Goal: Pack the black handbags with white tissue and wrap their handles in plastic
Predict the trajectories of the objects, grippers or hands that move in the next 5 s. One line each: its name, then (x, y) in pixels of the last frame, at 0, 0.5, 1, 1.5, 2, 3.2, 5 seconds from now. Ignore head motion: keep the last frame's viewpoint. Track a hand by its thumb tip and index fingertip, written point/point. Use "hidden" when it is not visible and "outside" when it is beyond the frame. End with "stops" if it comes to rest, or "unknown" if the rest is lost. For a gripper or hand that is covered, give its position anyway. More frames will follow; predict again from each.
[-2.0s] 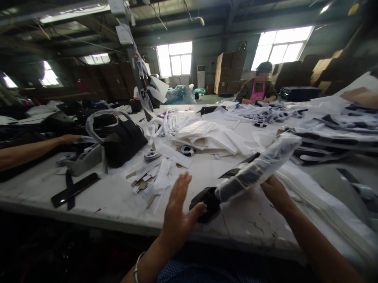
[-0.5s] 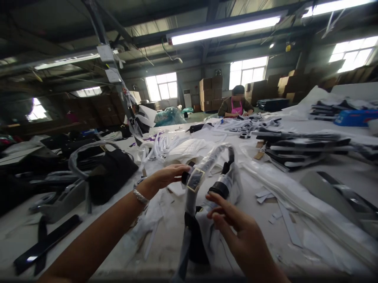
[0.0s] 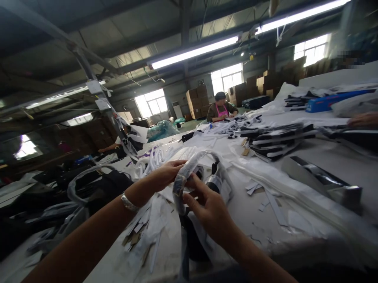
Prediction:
coiled wrapped shoulder strap: (197, 172) (196, 175) (193, 181) (193, 170) (194, 175) (189, 182) (186, 178)
small cardboard strip: hidden hidden hidden (258, 189) (268, 197) (202, 180) (184, 163)
left hand: (193, 169)/(195, 169) (190, 164)/(191, 173) (188, 168)/(189, 173) (191, 162)/(189, 161) (193, 165)/(193, 163) (192, 167)/(193, 166) (192, 168)/(193, 165)
right hand: (185, 195)/(186, 172) (186, 198)/(185, 173) (205, 208)/(201, 189) (266, 191)/(259, 189) (274, 204)/(279, 203) (207, 185)/(209, 190) (197, 167)/(196, 172)

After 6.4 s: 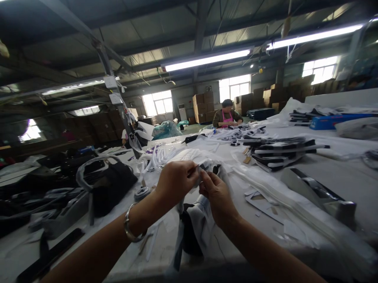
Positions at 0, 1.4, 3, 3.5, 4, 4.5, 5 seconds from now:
coiled wrapped shoulder strap: (200, 175) (202, 175) (204, 172) (208, 180) (208, 177) (207, 174) (201, 181)
left hand: (196, 172)/(192, 179) (205, 172)/(201, 168) (211, 175)/(205, 169) unknown
right hand: (202, 171)/(201, 180) (247, 177)/(249, 176) (270, 195)/(266, 201) (208, 184)/(211, 189) (209, 178)/(212, 193) (221, 175)/(224, 162) (216, 169)/(219, 152)

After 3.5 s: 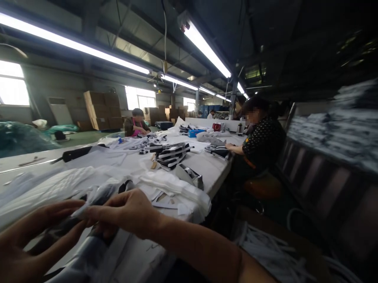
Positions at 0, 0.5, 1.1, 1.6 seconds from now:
coiled wrapped shoulder strap: (83, 212) (88, 206) (84, 203) (71, 219)
right hand: (79, 220)/(90, 224) (89, 208)/(98, 225) (102, 197)/(116, 176) (97, 191)/(109, 166)

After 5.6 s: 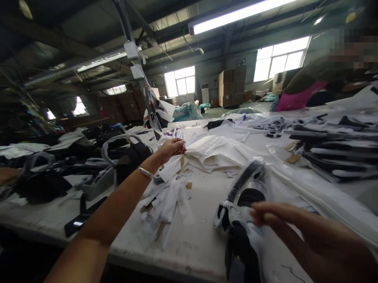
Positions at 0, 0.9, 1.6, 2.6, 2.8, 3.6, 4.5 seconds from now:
brown hang tag with string: (182, 160) (265, 169) (239, 219) (232, 215) (235, 212) (235, 207) (238, 210)
left hand: (187, 142)/(185, 144) (268, 151)/(260, 153) (245, 223)/(246, 222) (232, 210)/(231, 181) (241, 209)/(236, 181) (244, 221)/(256, 194) (249, 220)/(231, 177)
right hand: (258, 209)/(251, 195) (281, 181)/(261, 181) (257, 220)/(260, 228) (262, 217)/(260, 205) (259, 204)/(254, 189) (240, 213)/(228, 166) (260, 204)/(253, 193)

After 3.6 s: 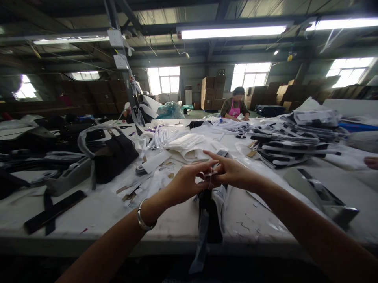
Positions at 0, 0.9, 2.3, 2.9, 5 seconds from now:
black handbag wrapped in white tissue: (211, 208) (211, 208) (211, 208) (207, 196) hidden
brown hang tag with string: (208, 175) (209, 175) (226, 206) (226, 206) hidden
left hand: (213, 184)/(221, 166) (215, 180)/(206, 157) (202, 213)/(199, 201) (202, 188)/(196, 185) unknown
right hand: (211, 181)/(205, 152) (223, 172)/(220, 168) (237, 193)/(236, 184) (231, 205)/(236, 193) (184, 197)/(180, 197)

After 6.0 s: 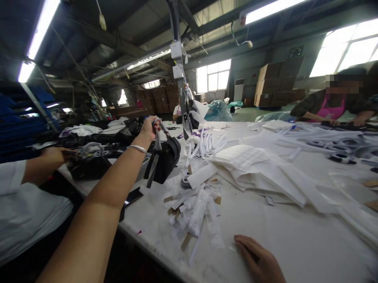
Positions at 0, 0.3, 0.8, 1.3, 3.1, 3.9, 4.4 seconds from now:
black handbag with gold clasp: (164, 160) (182, 171) outside (271, 278) (262, 267) stops
white tissue sheet: hidden hidden hidden (241, 158) (241, 158) (251, 161) (255, 210)
left hand: (160, 114)/(163, 116) (200, 94)/(203, 87) outside outside/(305, 272) unknown
right hand: (240, 245)/(235, 242) (257, 247)/(265, 213) outside outside (237, 155)/(233, 150) (251, 144)/(246, 143) (287, 236)/(259, 205)

